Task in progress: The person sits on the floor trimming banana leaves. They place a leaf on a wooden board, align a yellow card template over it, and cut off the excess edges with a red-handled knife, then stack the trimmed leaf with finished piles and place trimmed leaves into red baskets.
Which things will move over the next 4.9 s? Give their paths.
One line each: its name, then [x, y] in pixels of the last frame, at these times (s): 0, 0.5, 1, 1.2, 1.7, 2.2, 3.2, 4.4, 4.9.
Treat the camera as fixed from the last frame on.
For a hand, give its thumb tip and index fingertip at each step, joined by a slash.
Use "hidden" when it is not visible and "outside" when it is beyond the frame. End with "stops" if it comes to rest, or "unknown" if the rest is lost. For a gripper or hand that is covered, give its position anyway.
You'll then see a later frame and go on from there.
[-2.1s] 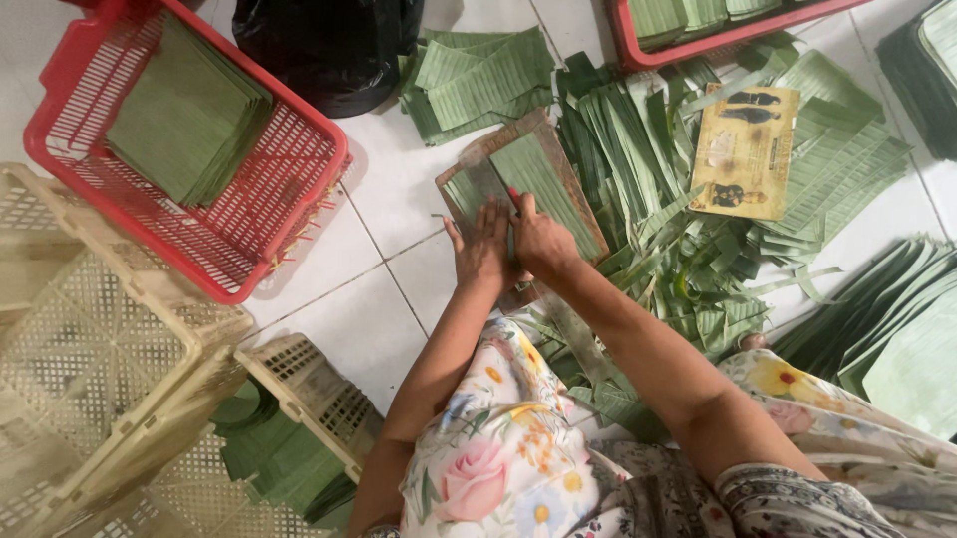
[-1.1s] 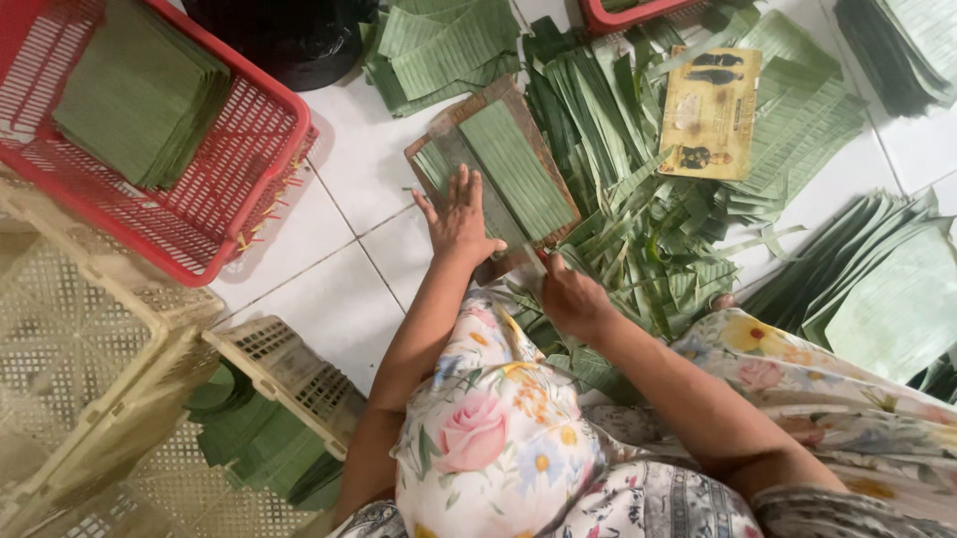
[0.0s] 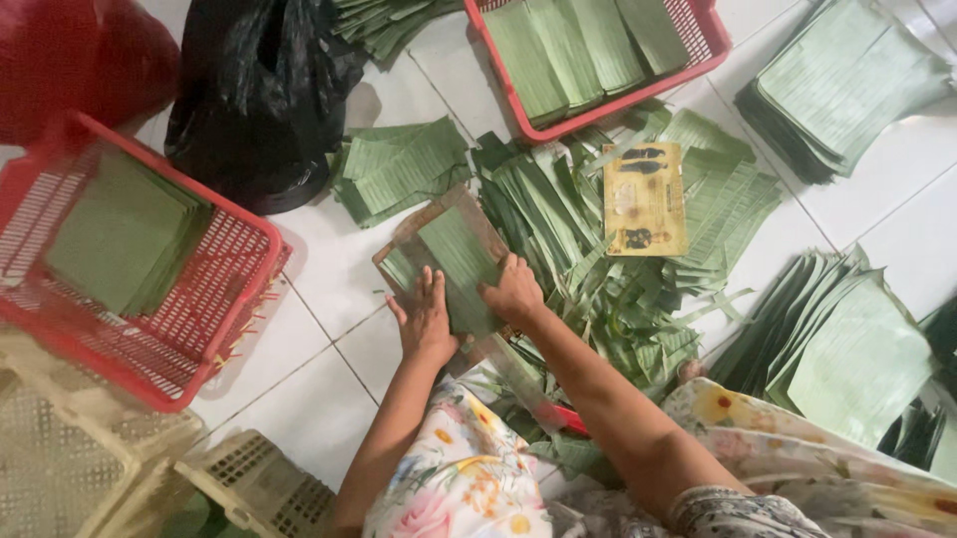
long metal ruler: [486, 336] [485, 333] [478, 327] [478, 324] [478, 328] [507, 287] [533, 269] stops
stack of neatly cut rectangular leaf strips: [467, 262] [458, 242] [582, 4] [562, 36] [568, 77] stops
stack of dark green leaf offcuts: [420, 284] [421, 277] [418, 273] [417, 271] [423, 284] [428, 295] [417, 286] [404, 314] [405, 314]
left hand: [468, 338]/[435, 272] [473, 333]/[437, 267] [471, 326]/[433, 261] [470, 324]/[433, 262] [466, 334]/[432, 267] [463, 346]/[418, 268] [440, 332]/[410, 295] [415, 343]/[442, 305] [411, 338]/[441, 302]
right hand: [479, 287]/[505, 263] [501, 272]/[496, 248] [583, 26]/outside [557, 51]/[574, 17] [527, 160]/[532, 150] [526, 360]/[535, 330] [447, 323]/[460, 297] [445, 353]/[443, 308] [459, 327]/[448, 304]

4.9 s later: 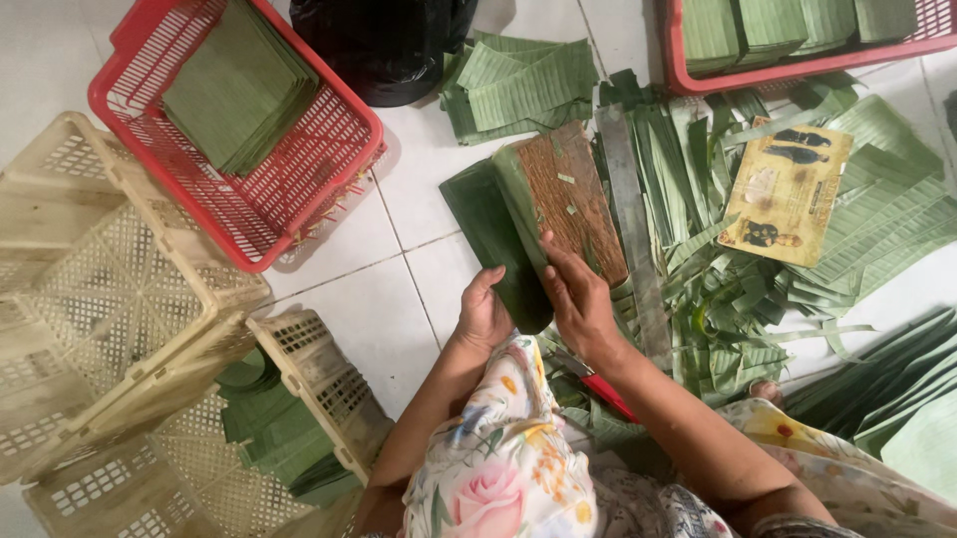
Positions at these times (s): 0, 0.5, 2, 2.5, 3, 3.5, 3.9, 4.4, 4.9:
stack of dark green leaf offcuts: [498, 242] [498, 243] [491, 237] [484, 236] [487, 233] [503, 245] [515, 248] [499, 231] [475, 241]
small bunch of pale leaf strips: hidden [546, 208] [555, 209] [549, 209] [551, 209] [585, 216] [701, 204] [684, 227] [684, 227]
left hand: [498, 268]/[535, 241] [495, 269]/[526, 250] [492, 264]/[518, 248] [484, 259]/[518, 246] [488, 259]/[523, 247] [499, 258]/[536, 241] [514, 258]/[540, 241] [506, 259]/[535, 236] [462, 280]/[447, 236]
right hand: [550, 272]/[545, 245] [562, 270]/[558, 237] [539, 267]/[550, 244] [503, 284]/[524, 251] [507, 280]/[529, 248] [580, 248]/[584, 249] [696, 227]/[694, 219] [540, 276]/[525, 225] [496, 282]/[489, 232]

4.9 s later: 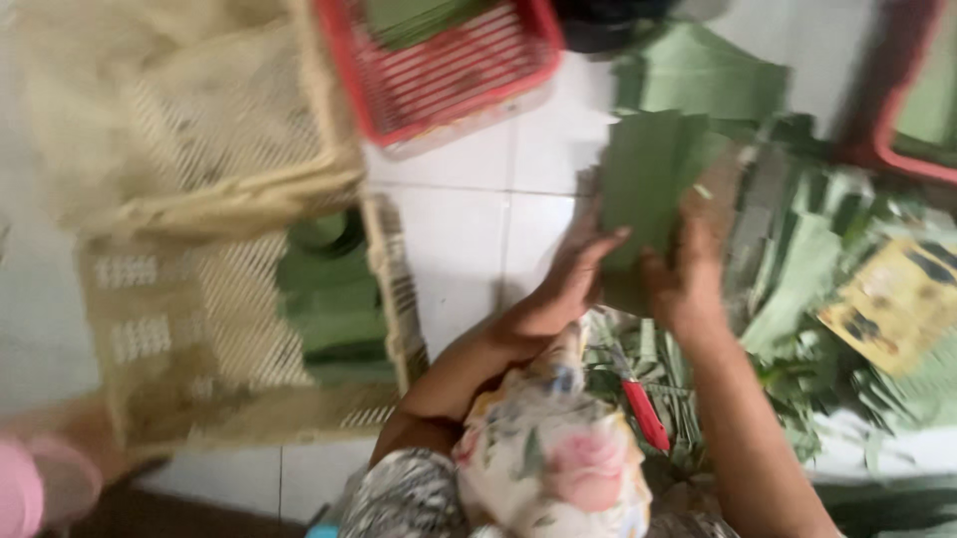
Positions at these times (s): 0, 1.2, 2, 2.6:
stack of dark green leaf offcuts: [649, 202] [332, 359] hidden hidden
left hand: [620, 233]/[613, 187] [352, 350]/[289, 373] [634, 291]/[639, 259] [692, 298]/[699, 276]
right hand: [648, 249]/[671, 199] [661, 327]/[678, 293] outside outside

